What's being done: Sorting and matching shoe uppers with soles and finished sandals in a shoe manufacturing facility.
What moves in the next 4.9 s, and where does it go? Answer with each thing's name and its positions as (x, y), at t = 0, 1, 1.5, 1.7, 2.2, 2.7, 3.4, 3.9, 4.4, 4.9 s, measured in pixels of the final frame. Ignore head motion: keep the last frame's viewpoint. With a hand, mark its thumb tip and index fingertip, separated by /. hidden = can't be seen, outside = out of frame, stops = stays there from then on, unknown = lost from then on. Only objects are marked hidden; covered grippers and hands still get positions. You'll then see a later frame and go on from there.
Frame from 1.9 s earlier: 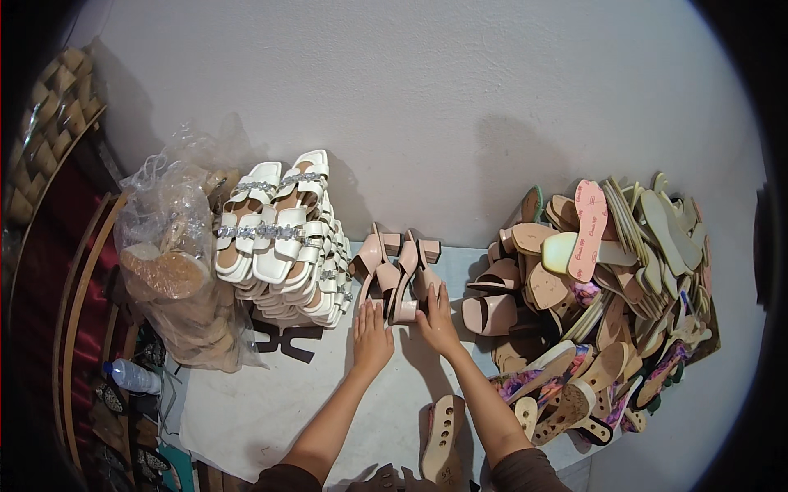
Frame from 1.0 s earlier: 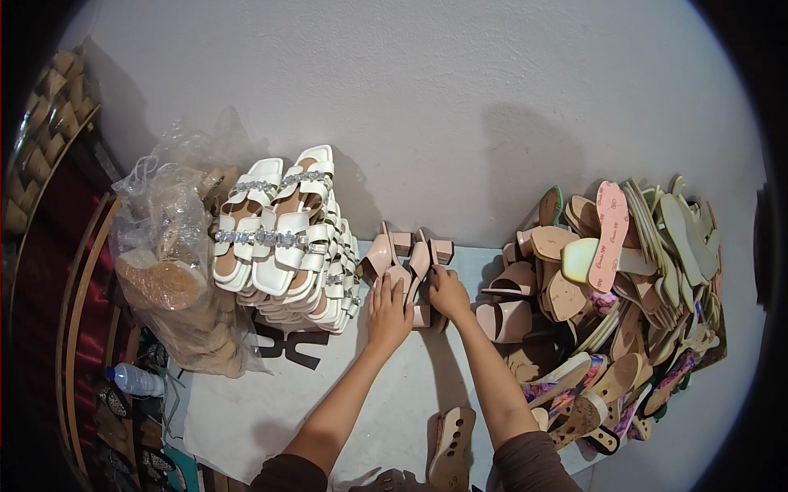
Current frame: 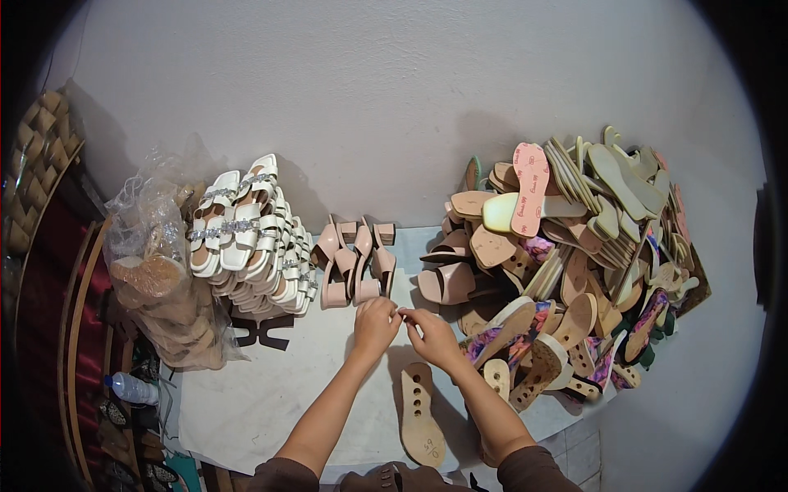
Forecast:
pink block-heel sandal: (448, 284) (446, 283) (444, 294) (413, 297) (367, 317) (351, 326) (349, 328) (346, 329) (319, 362) (300, 375)
pink block-heel sandal: (449, 250) (449, 250) (449, 250) (449, 250) (449, 250) (444, 245) (451, 259) (463, 262) (388, 351) (361, 361)
left hand: (397, 312)/(393, 312) (403, 315)/(401, 308) (403, 327)/(402, 317) (408, 329)/(392, 302) (375, 344)/(351, 320) (360, 343)/(352, 332) (361, 345)/(353, 332) (341, 330)/(358, 334) (327, 367)/(333, 363) (315, 386)/(312, 375)
right hand: (411, 324)/(404, 313) (431, 293)/(432, 274) (434, 316)/(435, 289) (415, 313)/(418, 287) (385, 297)/(376, 284) (437, 253)/(435, 250) (459, 282)/(452, 276) (473, 266)/(481, 247) (421, 290)/(414, 303) (384, 319)/(381, 315)

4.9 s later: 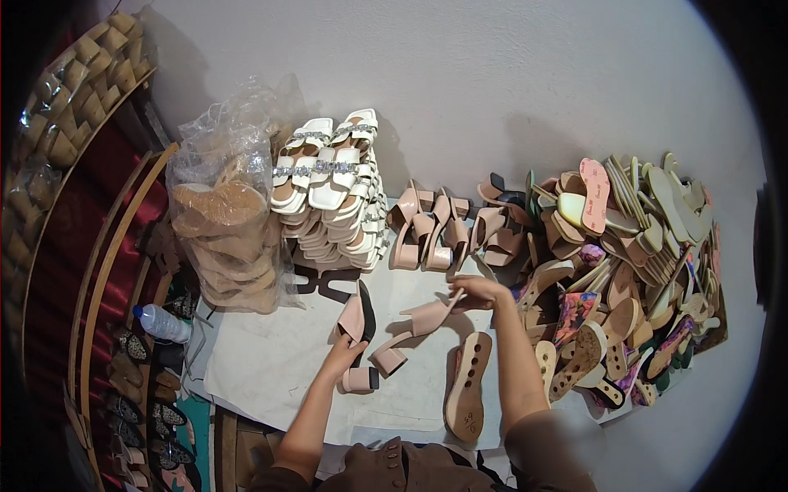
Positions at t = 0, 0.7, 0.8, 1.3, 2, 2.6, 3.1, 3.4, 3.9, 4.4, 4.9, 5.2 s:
pink block-heel sandal: (357, 330) (358, 324) (358, 322) (363, 322) (369, 331) (386, 327) (390, 322) (388, 307) (386, 306) (376, 315) (382, 307) (382, 307)
pink block-heel sandal: (420, 325) (419, 329) (419, 330) (433, 327) (404, 333) (416, 328) (420, 324) (418, 309) (417, 306) (409, 314) (415, 316) (415, 316)
left hand: (368, 343)/(363, 333) (365, 335)/(362, 326) (364, 333)/(362, 324) (367, 336)/(367, 327) (380, 346)/(374, 333) (393, 349)/(386, 334) (390, 343)/(386, 336) (391, 325)/(386, 317) (388, 328)/(382, 314) (378, 337)/(372, 328) (444, 256)/(445, 251) (447, 249)/(449, 248)
right hand: (451, 287)/(445, 284) (417, 327)/(426, 313) (422, 322)/(430, 314) (455, 322)/(444, 298) (419, 331)/(425, 316) (415, 347)/(437, 321) (416, 351)/(435, 325) (415, 334)/(430, 310) (411, 332)/(428, 307) (414, 337)/(422, 316) (466, 233)/(491, 214) (501, 245)/(505, 225)

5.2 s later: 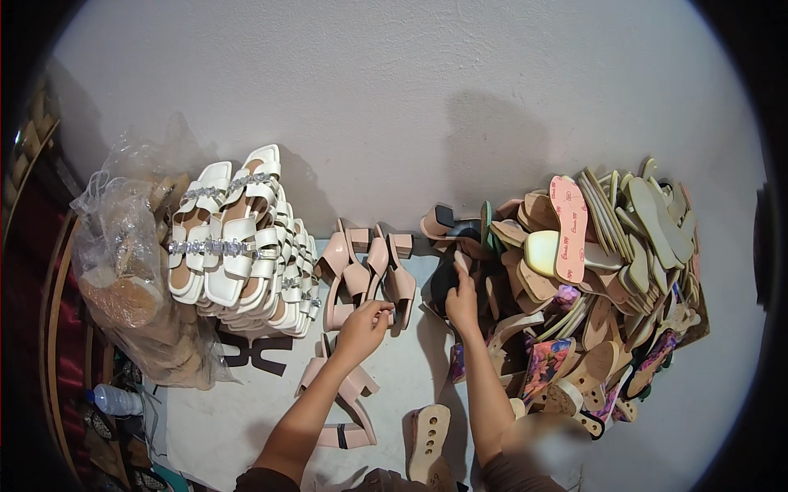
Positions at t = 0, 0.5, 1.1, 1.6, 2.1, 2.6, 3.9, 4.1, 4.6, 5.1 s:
pink block-heel sandal: (449, 282) (479, 301) (431, 304) (369, 270) (366, 298) (336, 332) (329, 432) (294, 431) (249, 391) (264, 380)
pink block-heel sandal: (452, 228) (452, 228) (452, 257) (452, 274) (479, 256) (393, 308) (367, 427) (330, 428) (275, 394) (284, 393)
left hand: (388, 312)/(392, 308) (412, 322)/(415, 302) (410, 317)/(403, 273) (372, 287)/(359, 267) (337, 292)/(357, 290) (345, 340)/(361, 324) (344, 446)/(335, 426) (309, 444)/(307, 433) (257, 404)/(256, 406) (270, 394)/(267, 389)
right hand: (456, 290)/(459, 264) (498, 299)/(493, 278) (479, 278)/(466, 260) (435, 289)/(430, 276) (466, 267)/(489, 241) (433, 335)/(419, 330) (380, 460)/(374, 432) (346, 460)/(342, 433) (283, 425)/(288, 403) (293, 423)/(295, 402)

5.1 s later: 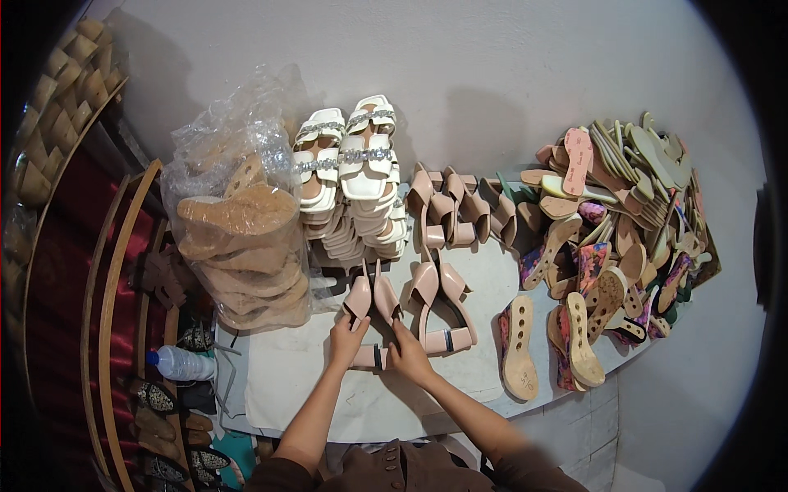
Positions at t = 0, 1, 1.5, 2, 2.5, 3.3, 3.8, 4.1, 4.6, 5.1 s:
pink block-heel sandal: (504, 214) (498, 201) (525, 214) (538, 253) (506, 259) (499, 283) (502, 279) (482, 292) (486, 298) (509, 311)
wooden wedge sole with holes: (518, 347) (518, 347) (518, 347) (518, 347) (518, 347) (518, 347) (518, 347) (519, 348) (542, 344) (545, 338)
left hand: (366, 320)/(359, 318) (498, 241)/(496, 227) (500, 246)/(497, 226) (510, 276)/(511, 233) (491, 295)/(483, 254) (472, 305)/(481, 262) (492, 313)/(470, 273) (487, 322)/(453, 296) (492, 329)/(463, 307) (516, 336)/(493, 318)
right hand: (393, 342)/(394, 320) (498, 234)/(505, 215) (531, 228)/(524, 203) (562, 235)/(551, 217) (503, 267)/(520, 236) (519, 272)/(506, 273) (534, 261)/(528, 253) (504, 308)/(512, 283) (521, 312)/(522, 295) (527, 303)/(529, 290)

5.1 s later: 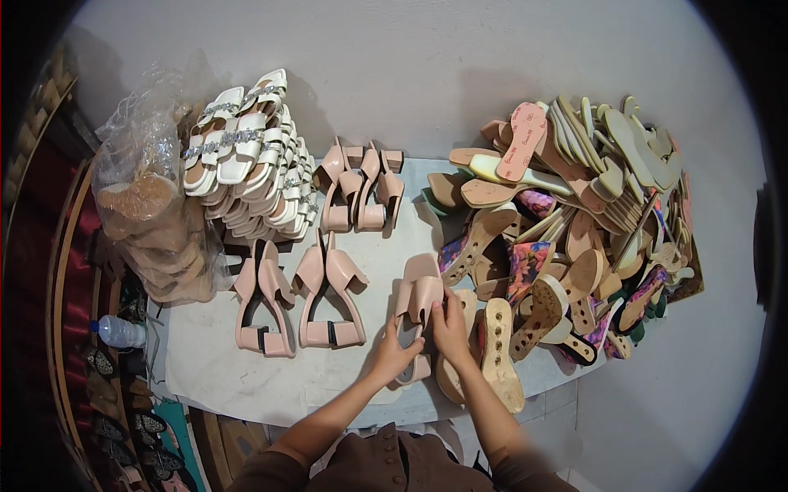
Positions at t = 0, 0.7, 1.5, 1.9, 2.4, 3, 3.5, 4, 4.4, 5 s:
pink block-heel sandal: (416, 309) (399, 315) (415, 314) stops
left hand: (421, 338)/(400, 314) (400, 342)/(396, 330) (356, 267)/(354, 264) (357, 202)/(355, 196) (344, 196)/(334, 178) (346, 196)/(337, 194) (359, 201)/(336, 190) (353, 204)/(330, 189) (345, 207)/(327, 194) (325, 316)/(307, 300)
right hand: (436, 304)/(443, 288) (407, 327)/(415, 303) (420, 240)/(415, 226) (396, 210)/(390, 209) (373, 166)/(388, 148) (367, 189)/(386, 165) (357, 184)/(383, 170) (373, 189)/(376, 179) (370, 190)/(373, 182) (349, 320)/(357, 300)

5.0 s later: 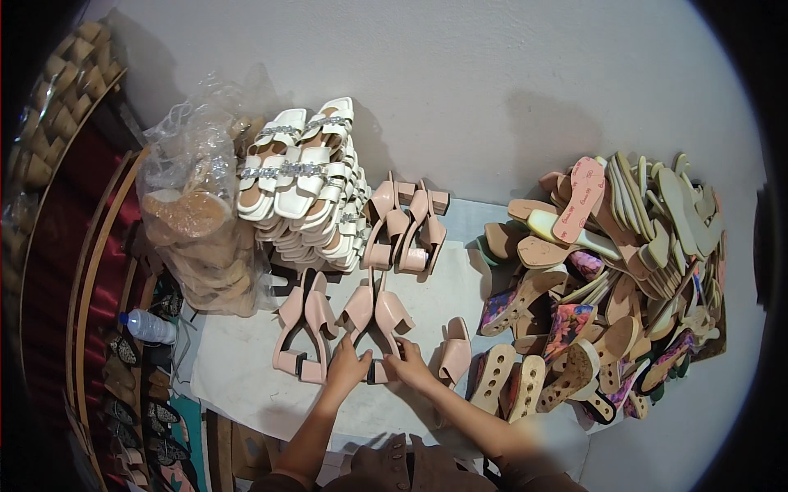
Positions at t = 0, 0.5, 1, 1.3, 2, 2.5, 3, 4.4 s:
pink block-heel sandal: (357, 319) (380, 278) (387, 194) (384, 190) (377, 193) (377, 196) (377, 196) hidden
pink block-heel sandal: (390, 321) (417, 280) (418, 197) (415, 193) (410, 195) (411, 196) (411, 196) hidden
pink block-heel sandal: (289, 319) (289, 319) (289, 319) (289, 319) (289, 319) (289, 319) (301, 313) (367, 173)
pink block-heel sandal: (319, 320) (319, 320) (319, 320) (319, 320) (319, 320) (319, 323) (329, 313) (397, 173)
left hand: (364, 349)/(348, 331) (375, 313)/(368, 296) (381, 218)/(377, 206) (380, 218)/(374, 206) (372, 234)/(375, 214) (318, 306)/(320, 286) (299, 341)/(289, 335) (366, 204)/(358, 199)
right hand: (388, 355)/(398, 336) (409, 321)/(417, 294) (411, 223)/(420, 206) (409, 217)/(417, 200) (403, 220)/(413, 205) (385, 264)/(393, 241) (326, 353)/(337, 325) (403, 213)/(412, 185)

